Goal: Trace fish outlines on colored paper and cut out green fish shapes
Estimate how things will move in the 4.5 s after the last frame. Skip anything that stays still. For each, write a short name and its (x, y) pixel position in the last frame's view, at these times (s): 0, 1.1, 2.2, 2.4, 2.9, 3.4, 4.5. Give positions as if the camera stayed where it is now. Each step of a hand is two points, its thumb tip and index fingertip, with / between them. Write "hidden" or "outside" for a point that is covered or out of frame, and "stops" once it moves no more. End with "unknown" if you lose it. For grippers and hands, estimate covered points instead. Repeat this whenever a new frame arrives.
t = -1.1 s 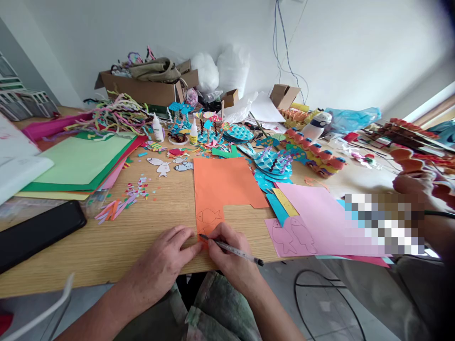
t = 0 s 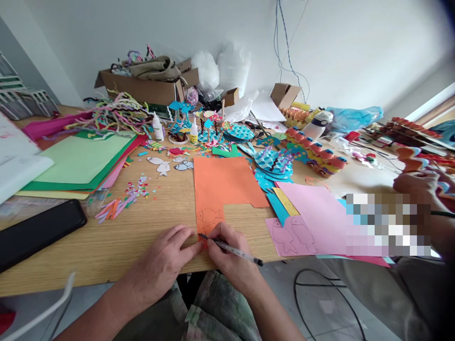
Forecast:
pen with black tip: (231, 249) (263, 251) (240, 274) (244, 279) (278, 259) (238, 217) (232, 220)
left hand: (183, 248)/(203, 245) (181, 247)/(203, 246) (253, 330)/(260, 314) (256, 337)/(262, 321) (206, 249)/(213, 254) (203, 191)/(212, 196) (204, 204)/(204, 209)
right hand: (213, 242)/(214, 248) (238, 236)/(239, 243) (251, 278)/(238, 255) (257, 277)/(241, 263) (252, 235)/(247, 231) (220, 211)/(219, 213) (216, 214)/(214, 216)

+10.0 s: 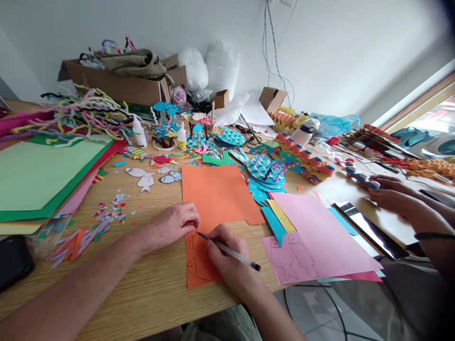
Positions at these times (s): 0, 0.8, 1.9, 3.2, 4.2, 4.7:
pen with black tip: (230, 251) (230, 250) (232, 250) (232, 249) (236, 248) (242, 248)
right hand: (212, 241)/(208, 244) (213, 240)/(210, 243) (214, 240)/(212, 243) (213, 240)/(212, 244) (216, 239)/(214, 242) (221, 241)/(220, 244)

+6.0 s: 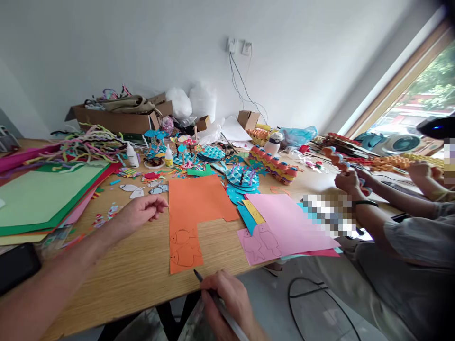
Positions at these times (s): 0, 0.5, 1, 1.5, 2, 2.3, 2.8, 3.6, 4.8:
pen with black tip: (222, 308) (227, 275) (227, 263) (217, 269) (226, 254) (212, 257) (187, 238) (237, 208) (288, 183)
orange paper sheet with fish outlines: (198, 202) (198, 202) (198, 202) (198, 202) (198, 202) (198, 202) (198, 202) (198, 202) (235, 187)
left hand: (160, 211)/(167, 208) (157, 230)/(158, 214) (161, 230)/(160, 213) (165, 229)/(163, 211) (159, 237)/(162, 219) (186, 255)/(193, 244) (190, 243)/(191, 237) (166, 231)/(167, 218) (168, 226)/(180, 218)
right hand: (208, 292)/(204, 295) (213, 263)/(207, 256) (217, 255)/(216, 237) (209, 264)/(205, 243) (219, 249)/(213, 232) (217, 249)/(203, 227) (197, 239)/(188, 214) (238, 206)/(234, 205) (253, 192)/(241, 181)

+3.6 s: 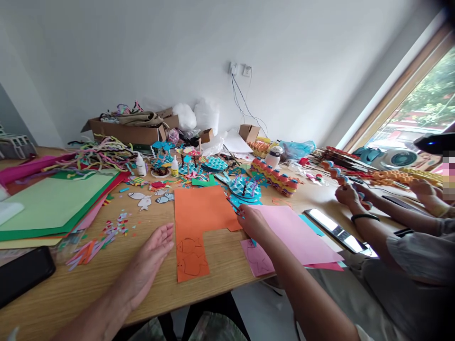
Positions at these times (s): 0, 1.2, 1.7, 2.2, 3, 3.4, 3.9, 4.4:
pen with black tip: (240, 218) (289, 194) (406, 237) (437, 322) (317, 265) (324, 261) (297, 264) (311, 253)
orange paper sheet with fish outlines: (203, 211) (240, 197) (308, 231) (325, 239) (289, 231) (287, 231) (282, 229) (284, 223)
pink paper sheet with fish outlines: (291, 236) (291, 236) (291, 236) (291, 236) (291, 236) (277, 257) (271, 257) (284, 241)
left hand: (175, 237)/(175, 225) (179, 232)/(188, 226) (235, 210)/(240, 201) (258, 208)/(266, 201) (256, 290)/(265, 265) (265, 277)/(263, 266) (262, 273)/(263, 269) (274, 232)/(273, 237)
right hand: (241, 216)/(237, 215) (258, 201)/(248, 191) (341, 227)/(337, 213) (369, 287)/(370, 277) (304, 280)/(303, 256) (307, 266)/(307, 252) (291, 273)/(288, 252) (303, 252)/(298, 244)

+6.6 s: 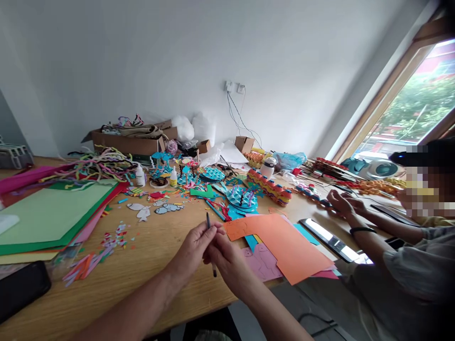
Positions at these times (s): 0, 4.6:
left hand: (218, 228)/(223, 228) (185, 199)/(192, 196)

